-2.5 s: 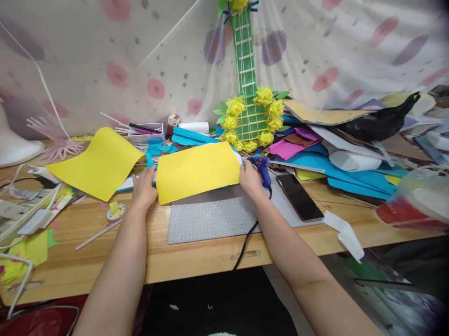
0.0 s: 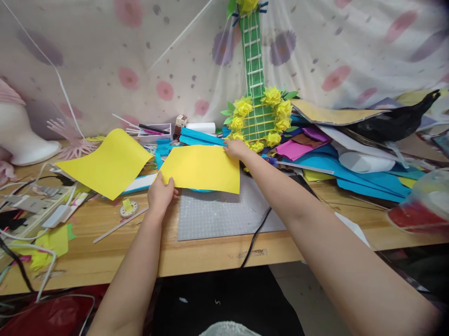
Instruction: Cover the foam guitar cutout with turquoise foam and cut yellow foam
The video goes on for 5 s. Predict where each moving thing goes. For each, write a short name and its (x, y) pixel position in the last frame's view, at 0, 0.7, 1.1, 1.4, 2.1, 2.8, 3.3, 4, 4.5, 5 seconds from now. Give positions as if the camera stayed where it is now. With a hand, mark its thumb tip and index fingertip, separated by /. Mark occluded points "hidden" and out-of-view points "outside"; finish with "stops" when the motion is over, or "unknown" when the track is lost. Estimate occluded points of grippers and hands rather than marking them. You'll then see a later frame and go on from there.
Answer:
flat yellow foam sheet: (202, 168) (202, 173) (211, 176) (212, 176) (215, 175) (215, 175) (213, 155) (202, 152) (207, 196) (207, 197)
turquoise foam guitar cutout: (145, 182) (145, 182) (145, 182) (145, 182) (145, 182) (168, 181) (171, 173) (187, 134) (195, 196) (194, 197)
left hand: (172, 178)/(163, 170) (174, 167)/(158, 156) (186, 165)/(172, 151) (191, 165)/(187, 156) (204, 172)/(197, 162) (205, 172)/(198, 162) (179, 164)/(169, 162) (155, 135)/(150, 132) (164, 192)/(169, 183) (174, 176)/(178, 166)
right hand: (224, 149)/(223, 145) (236, 181)/(241, 180) (238, 185)/(244, 183) (232, 166)/(237, 163) (236, 165)/(239, 160) (228, 164)/(227, 166) (235, 149)/(234, 145) (233, 137)/(236, 129) (238, 186)/(230, 185) (241, 187)/(227, 185)

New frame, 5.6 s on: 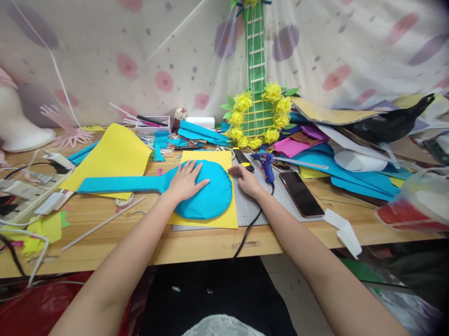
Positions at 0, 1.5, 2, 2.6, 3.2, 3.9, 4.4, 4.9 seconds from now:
black marker pen: hidden hidden hidden hidden hidden hidden (183, 148) (186, 134)
right hand: (241, 182)/(230, 171) (236, 178)/(227, 173) (235, 172)/(229, 168) (238, 174)/(225, 168) (237, 175)/(224, 168) (234, 159)/(226, 152) (189, 146)/(191, 147) (180, 137)/(181, 139)

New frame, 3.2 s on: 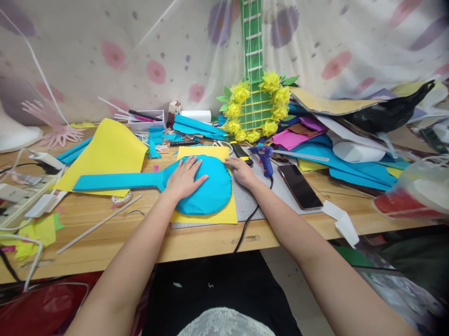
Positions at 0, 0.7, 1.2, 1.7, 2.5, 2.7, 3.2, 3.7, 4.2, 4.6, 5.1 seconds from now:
black marker pen: hidden hidden (178, 144) (181, 129) (183, 143) (204, 120) (220, 137) (215, 133) (207, 109) (204, 128) (202, 138)
white-handled scissors: (216, 144) (216, 144) hidden hidden hidden hidden hidden hidden (205, 121) (199, 132) (204, 129)
right hand: (235, 170)/(221, 164) (231, 154)/(223, 147) (185, 142)/(187, 142) (175, 133)/(176, 135) (177, 140)/(181, 142) (198, 122)/(198, 121) (219, 144)/(223, 139) (217, 145)/(219, 137) (209, 126)/(212, 120) (206, 132)/(208, 130) (202, 149)/(205, 147)

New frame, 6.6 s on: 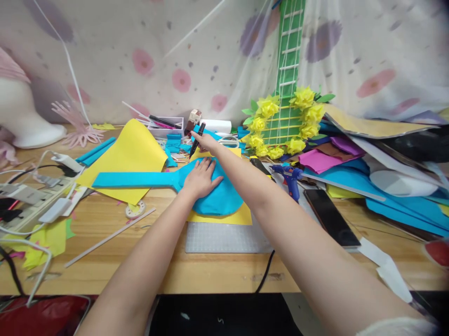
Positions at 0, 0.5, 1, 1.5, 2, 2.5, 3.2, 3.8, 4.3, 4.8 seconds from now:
black marker pen: (197, 140) (193, 144) (200, 144) (207, 144) (228, 145) (241, 151) (253, 164) (262, 177) (263, 188) (273, 185)
right hand: (190, 131)/(194, 141) (187, 140)/(191, 149) unknown

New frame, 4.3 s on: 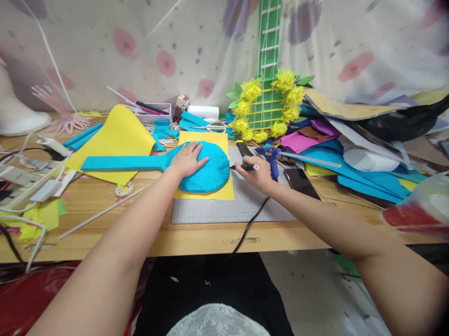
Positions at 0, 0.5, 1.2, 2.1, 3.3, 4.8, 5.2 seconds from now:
black marker pen: (244, 167) (253, 164) (246, 172) (244, 153) (232, 185) (258, 167) (219, 180)
right hand: (237, 163)/(245, 171) (246, 160)/(252, 167) (242, 175)/(240, 173) (238, 157)/(242, 153) (233, 192)/(223, 185) (253, 171)/(250, 166) (215, 190)/(209, 184)

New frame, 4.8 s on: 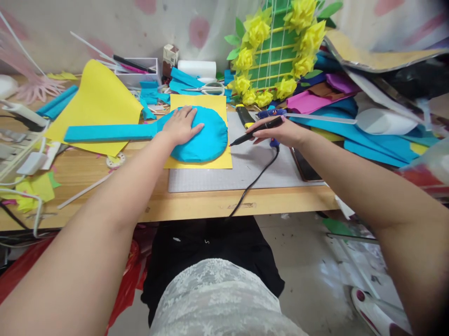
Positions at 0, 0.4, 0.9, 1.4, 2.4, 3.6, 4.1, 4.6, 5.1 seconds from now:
black marker pen: (257, 131) (213, 145) (175, 160) (169, 166) (222, 169) (162, 131) (150, 135) (141, 137) (222, 63)
left hand: (203, 124)/(197, 109) (202, 126)/(196, 109) (193, 132)/(197, 110) (193, 132)/(196, 110) (191, 133)/(198, 112) (157, 97)/(165, 95) (140, 128)/(146, 126) (139, 131)/(143, 126) (139, 126)/(143, 124)
right hand: (252, 135)/(249, 130) (209, 156)/(202, 151) (170, 163)/(167, 159) (167, 170)/(168, 165) (218, 173)/(212, 169) (152, 135)/(153, 129) (142, 143)/(143, 136) (135, 143)/(131, 135) (205, 64)/(208, 70)

